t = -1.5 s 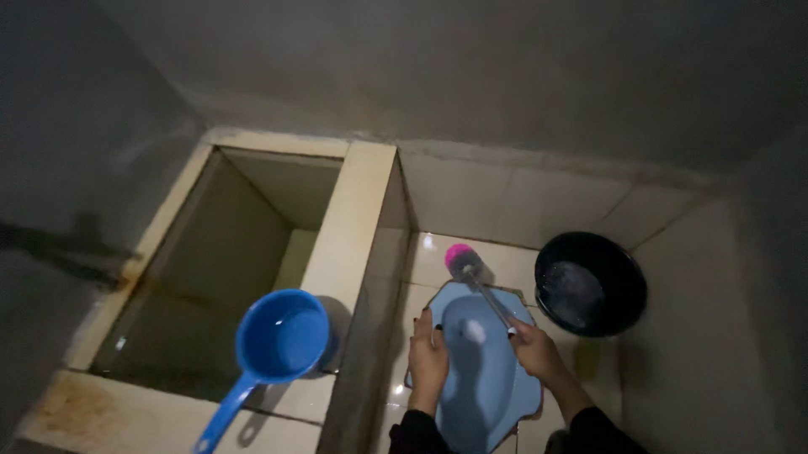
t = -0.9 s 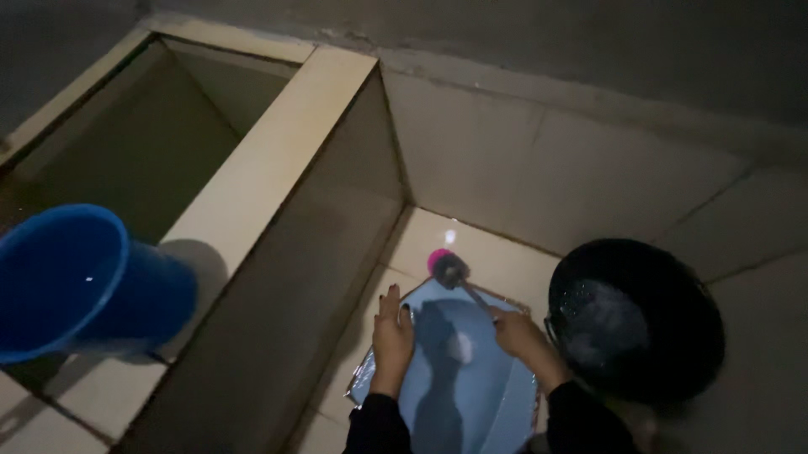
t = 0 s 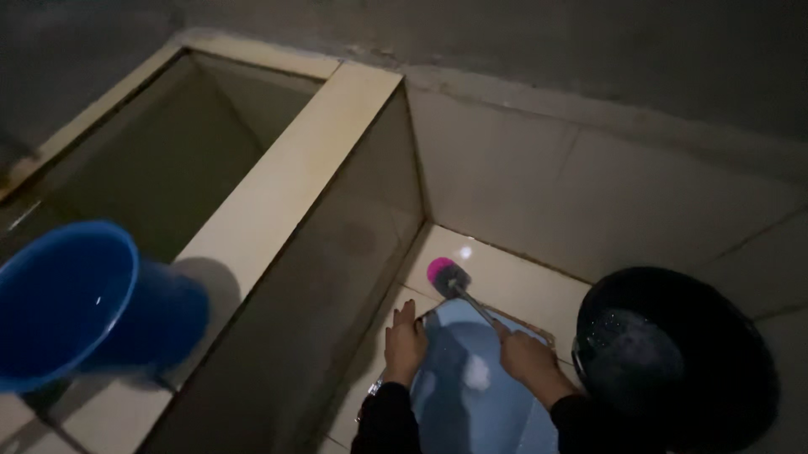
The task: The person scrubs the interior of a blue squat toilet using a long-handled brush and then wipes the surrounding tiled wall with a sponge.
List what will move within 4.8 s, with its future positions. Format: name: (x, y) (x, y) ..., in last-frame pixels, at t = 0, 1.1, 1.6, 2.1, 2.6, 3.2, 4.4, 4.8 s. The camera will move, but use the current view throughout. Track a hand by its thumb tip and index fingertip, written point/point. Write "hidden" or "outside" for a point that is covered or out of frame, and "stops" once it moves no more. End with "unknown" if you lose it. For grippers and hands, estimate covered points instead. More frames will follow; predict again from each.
pink and gray toilet brush: (460, 291) (436, 317) (462, 324) (454, 322) (438, 341) (434, 359) (490, 327) (450, 360)
left hand: (417, 321)/(409, 300) (421, 356)/(425, 317) (415, 363)/(423, 323) (430, 382)/(431, 342) (421, 376)/(419, 341) (421, 378)/(420, 344) (434, 375)/(435, 339) (434, 375)/(433, 342)
right hand: (510, 344)/(500, 322) (491, 363)/(472, 339) (522, 374)/(503, 350) (506, 371)/(488, 347) (497, 379)/(476, 357) (499, 394)/(474, 376) (535, 385)/(519, 354) (513, 393)/(487, 371)

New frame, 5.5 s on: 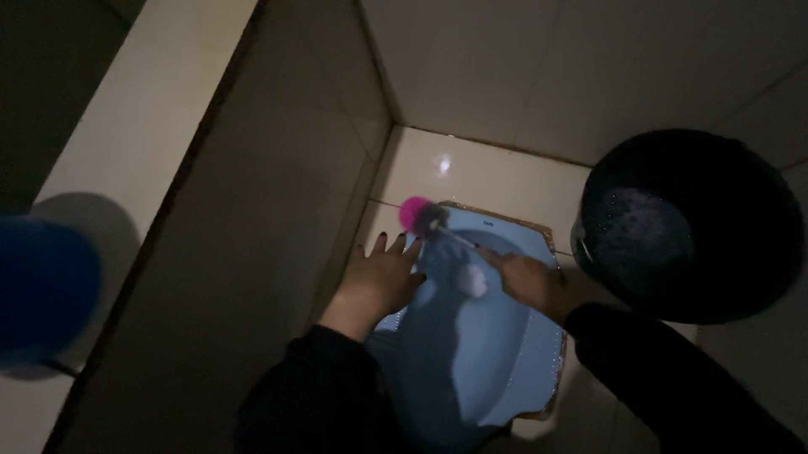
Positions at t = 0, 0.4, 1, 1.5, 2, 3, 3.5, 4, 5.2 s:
pink and gray toilet brush: (444, 231) (453, 222) (438, 232) (427, 245) (427, 249) (464, 221) (505, 231) (505, 227) (466, 210)
left hand: (421, 277)/(417, 240) (402, 311)/(401, 270) (368, 338)/(373, 289) (375, 306)/(381, 260) (380, 311)/(389, 265) (425, 292)/(424, 265) (483, 279)/(490, 287) (491, 283)/(497, 286) (444, 241)/(450, 254)
right hand: (508, 273)/(484, 247) (508, 264)/(488, 242) (503, 273)/(475, 246) (499, 273)/(475, 256) (503, 279)/(468, 256) (499, 276)/(484, 234) (486, 260)/(488, 249) (514, 255)/(506, 237) (499, 141)/(495, 138)

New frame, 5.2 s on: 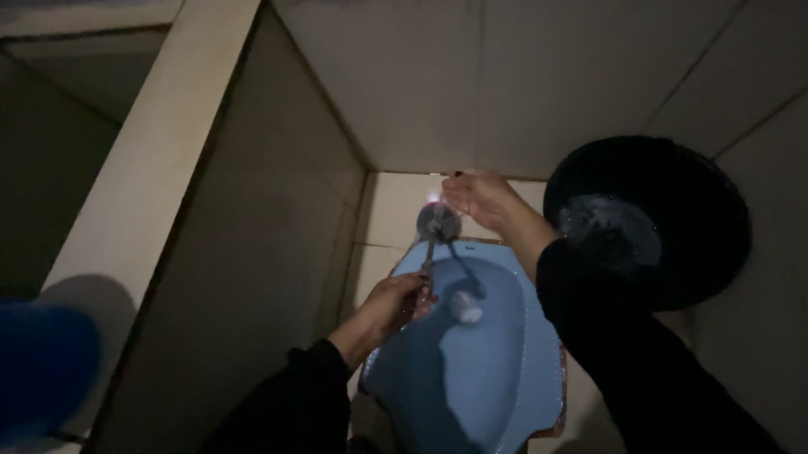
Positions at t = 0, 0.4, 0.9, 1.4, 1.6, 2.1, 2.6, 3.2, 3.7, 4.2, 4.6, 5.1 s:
pink and gray toilet brush: (432, 246) (440, 249) (451, 242) (474, 246) (438, 276) (460, 257) (484, 255) (451, 250) (436, 262) (422, 274) (423, 274) (436, 251)
left hand: (417, 279)/(424, 290) (445, 292)/(453, 299) (437, 318)/(435, 299) (362, 318)/(351, 298) (367, 327)/(357, 308) (376, 327)/(369, 290) (369, 313)/(359, 277) (358, 312)/(350, 282) stops
right hand: (453, 178)/(451, 175) (451, 226)/(446, 233) (456, 253)/(453, 258) (516, 289)/(497, 260) (482, 305)/(454, 280) (505, 289)/(482, 263) (525, 291)/(508, 264) (494, 287)/(471, 260) (479, 293)/(453, 265) (474, 296)/(443, 277) (474, 294)/(442, 273) (480, 282)/(457, 257)

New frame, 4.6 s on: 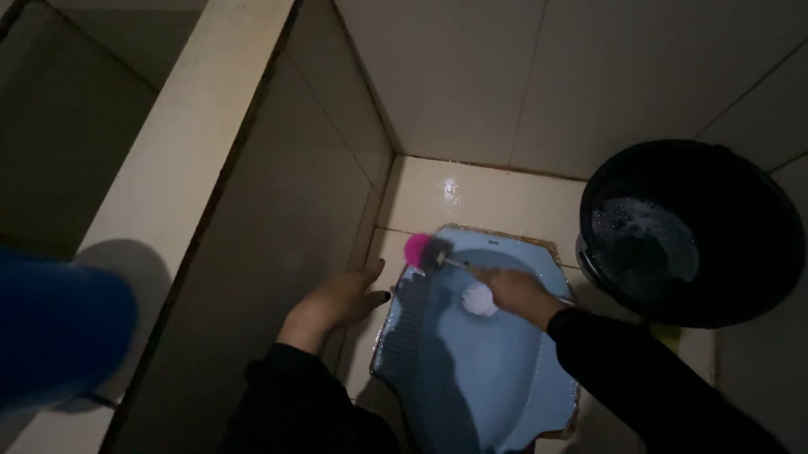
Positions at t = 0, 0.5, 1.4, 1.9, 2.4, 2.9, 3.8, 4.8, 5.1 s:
pink and gray toilet brush: (448, 261) (463, 239) (461, 250) (478, 231) (479, 203) (477, 232) (472, 282) (468, 292) (466, 283)
right hand: (498, 286)/(468, 262) (506, 275)/(484, 248) (508, 282)/(478, 256) (480, 259)/(481, 220) (475, 194)/(483, 199) (449, 179)/(462, 203) (474, 249)/(473, 267) (451, 254)/(459, 266) (460, 234)/(455, 243)

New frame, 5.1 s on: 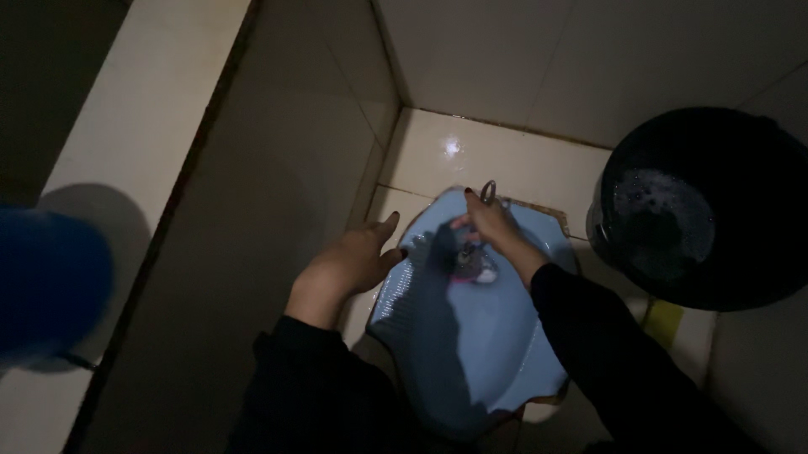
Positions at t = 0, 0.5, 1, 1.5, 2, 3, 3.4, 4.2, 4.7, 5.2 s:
pink and gray toilet brush: (473, 245) (478, 230) (479, 236) (499, 243) (499, 253) (496, 256) (496, 254) (489, 258) stops
left hand: (402, 254)/(393, 214) (406, 255)/(399, 216) (408, 255)/(401, 216) (412, 256)/(407, 218) (410, 256)/(406, 219) (415, 255)/(411, 218) stops
right hand: (471, 193)/(464, 202) (484, 192)/(486, 212) (476, 198)/(478, 213) (480, 204)/(492, 220) (484, 213)/(487, 226) (486, 213)/(495, 234) (478, 218)/(485, 226) (477, 221)/(485, 232) (478, 222)/(488, 228) (486, 220)/(495, 241)

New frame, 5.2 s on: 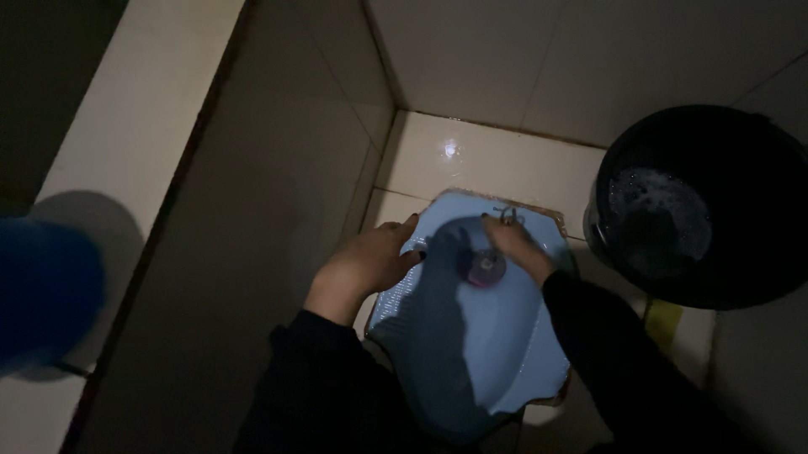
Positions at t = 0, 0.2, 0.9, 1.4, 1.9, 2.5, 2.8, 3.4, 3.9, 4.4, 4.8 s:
pink and gray toilet brush: (490, 257) (491, 254) (484, 261) (483, 262) (483, 262) (481, 261) (474, 256) (483, 280) (486, 279) (484, 284) (483, 289)
right hand: (485, 218)/(494, 239) (487, 211)/(494, 227) (482, 225)/(486, 242) (479, 230)/(484, 243) (487, 230)/(489, 238) (482, 225)/(484, 240) (470, 220)/(473, 237) (472, 257)/(478, 272) (479, 250)/(493, 268) (480, 243)/(498, 256) (476, 242)/(497, 256)

